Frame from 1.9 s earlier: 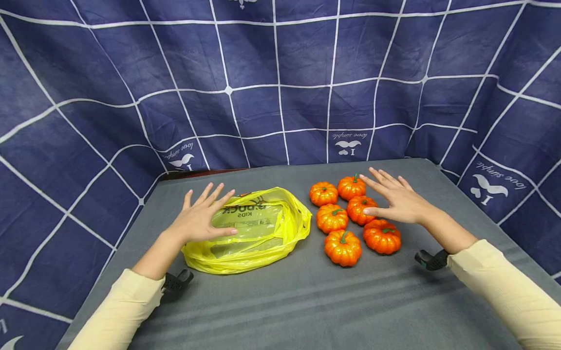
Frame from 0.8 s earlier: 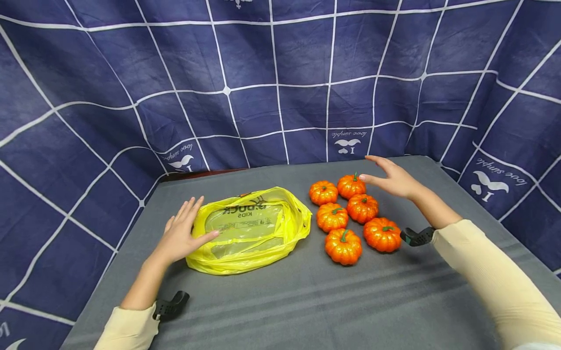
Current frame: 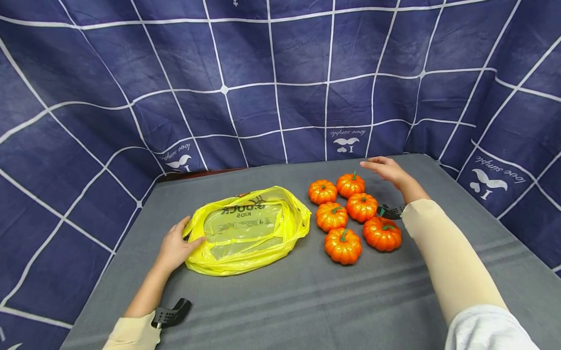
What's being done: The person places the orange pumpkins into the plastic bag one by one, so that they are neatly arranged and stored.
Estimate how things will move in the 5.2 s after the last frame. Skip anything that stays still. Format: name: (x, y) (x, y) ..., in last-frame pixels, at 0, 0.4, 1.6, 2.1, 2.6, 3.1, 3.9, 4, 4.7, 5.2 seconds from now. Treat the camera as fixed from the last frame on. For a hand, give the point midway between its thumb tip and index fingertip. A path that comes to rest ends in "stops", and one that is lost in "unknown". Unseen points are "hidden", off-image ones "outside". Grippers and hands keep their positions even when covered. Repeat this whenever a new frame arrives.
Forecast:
small orange pumpkin: (351, 185) (351, 185) (351, 182) (346, 172) (335, 167) (318, 168) (284, 176) (280, 176) (254, 189) (240, 203)
right hand: (364, 161) (355, 172) (352, 178) (347, 167) (337, 162) (319, 162) (284, 170) (280, 171) (254, 183) (237, 199)

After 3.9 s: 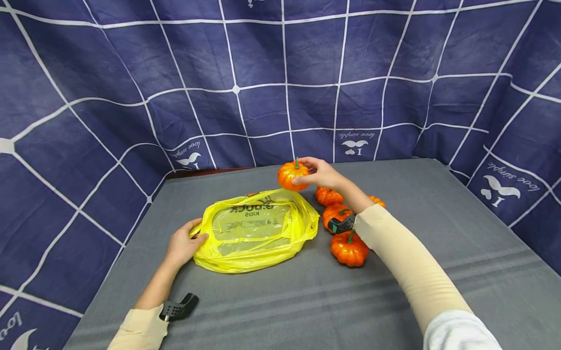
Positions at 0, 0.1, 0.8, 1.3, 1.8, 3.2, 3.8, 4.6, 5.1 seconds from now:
small orange pumpkin: (294, 176) (290, 177) (264, 189) (249, 202) (235, 216) (226, 214) stops
right hand: (293, 171) (290, 172) (263, 182) (246, 197) (231, 211) (222, 211) (234, 201) (281, 194) (325, 194)

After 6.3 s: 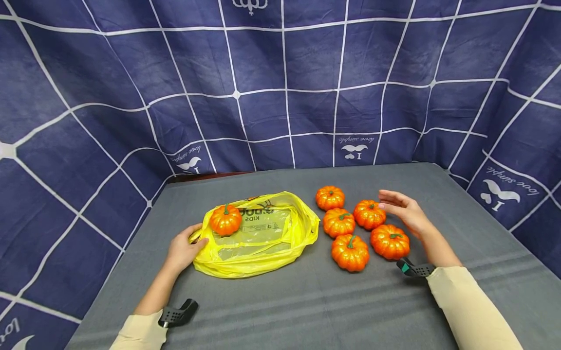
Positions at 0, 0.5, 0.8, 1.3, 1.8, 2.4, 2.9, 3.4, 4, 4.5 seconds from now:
small orange pumpkin: (369, 215) (369, 215) (369, 214) (369, 214) (369, 210) (358, 201) (347, 198) (333, 197) (314, 199) (288, 206)
right hand: (379, 199) (372, 207) (372, 207) (371, 208) (371, 204) (358, 195) (348, 192) (334, 191) (313, 194) (286, 200)

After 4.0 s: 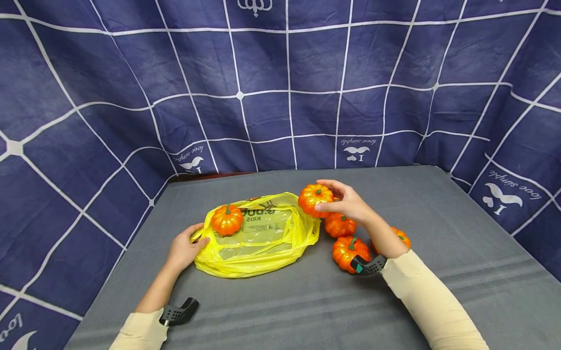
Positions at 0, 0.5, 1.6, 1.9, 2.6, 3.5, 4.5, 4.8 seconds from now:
small orange pumpkin: (316, 200) (290, 206) (259, 213) stops
right hand: (315, 195) (288, 201) (254, 207) (252, 207) (251, 209) (257, 201) (296, 191) (310, 192)

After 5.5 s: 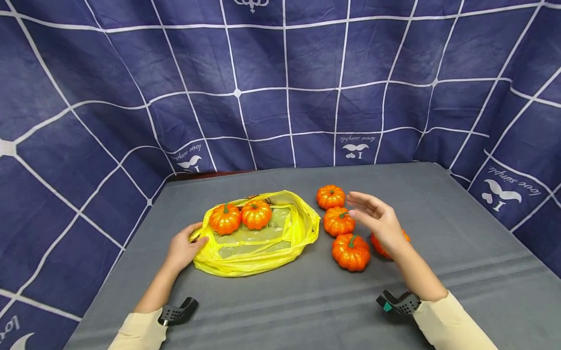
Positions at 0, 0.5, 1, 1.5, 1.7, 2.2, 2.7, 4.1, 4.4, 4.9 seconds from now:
small orange pumpkin: (387, 244) (387, 244) (387, 244) (387, 244) (390, 240) (391, 240) (392, 235) (343, 208) (327, 206) (300, 206)
right hand: (349, 204) (384, 209) (397, 224) (392, 235) (391, 236) (391, 237) (392, 231) (342, 203) (324, 202) (296, 200)

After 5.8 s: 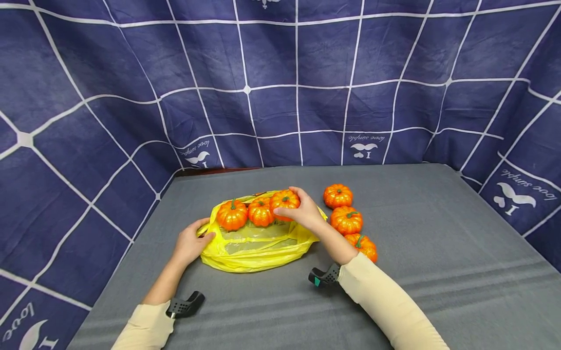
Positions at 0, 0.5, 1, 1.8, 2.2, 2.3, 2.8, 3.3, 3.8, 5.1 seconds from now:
right hand: (280, 198) (284, 198) (289, 199) (286, 203) (282, 197) (282, 194) (312, 157) (332, 160) (338, 181) (333, 181)

